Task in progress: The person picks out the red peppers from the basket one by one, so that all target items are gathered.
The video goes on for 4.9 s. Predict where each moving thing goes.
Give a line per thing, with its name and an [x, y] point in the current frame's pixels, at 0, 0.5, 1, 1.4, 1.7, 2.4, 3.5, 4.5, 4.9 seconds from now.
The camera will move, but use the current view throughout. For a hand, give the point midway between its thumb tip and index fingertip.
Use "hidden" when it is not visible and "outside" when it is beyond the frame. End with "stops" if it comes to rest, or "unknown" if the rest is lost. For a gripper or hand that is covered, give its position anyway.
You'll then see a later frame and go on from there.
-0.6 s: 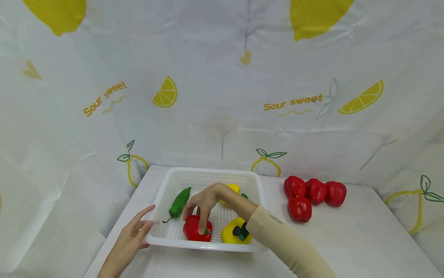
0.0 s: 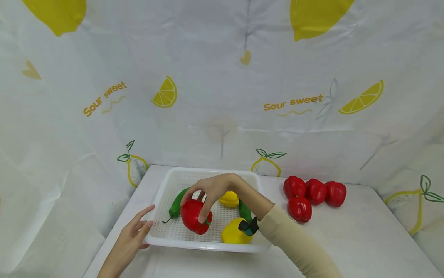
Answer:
red bell pepper: [196, 216] [210, 197] [226, 187] [241, 183] [253, 182] [276, 182] [291, 188] [294, 200] [296, 200]
right hand: [196, 215] [210, 196] [226, 187] [242, 183] [255, 185] [276, 181] [299, 189] [304, 194] [306, 192]

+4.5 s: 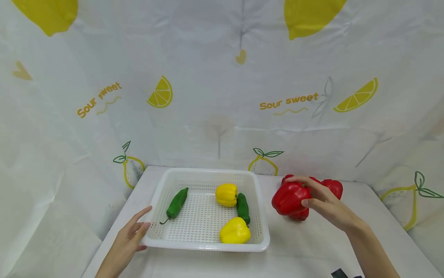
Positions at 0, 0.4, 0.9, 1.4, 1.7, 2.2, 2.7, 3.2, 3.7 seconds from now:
red bell pepper: [291, 198] [293, 199] [297, 200] [300, 201] [305, 200] [321, 201] [323, 206] [321, 210] [319, 211]
right hand: [301, 192] [303, 190] [304, 193] [298, 203] [305, 201] [321, 202] [325, 206] [324, 210] [323, 212]

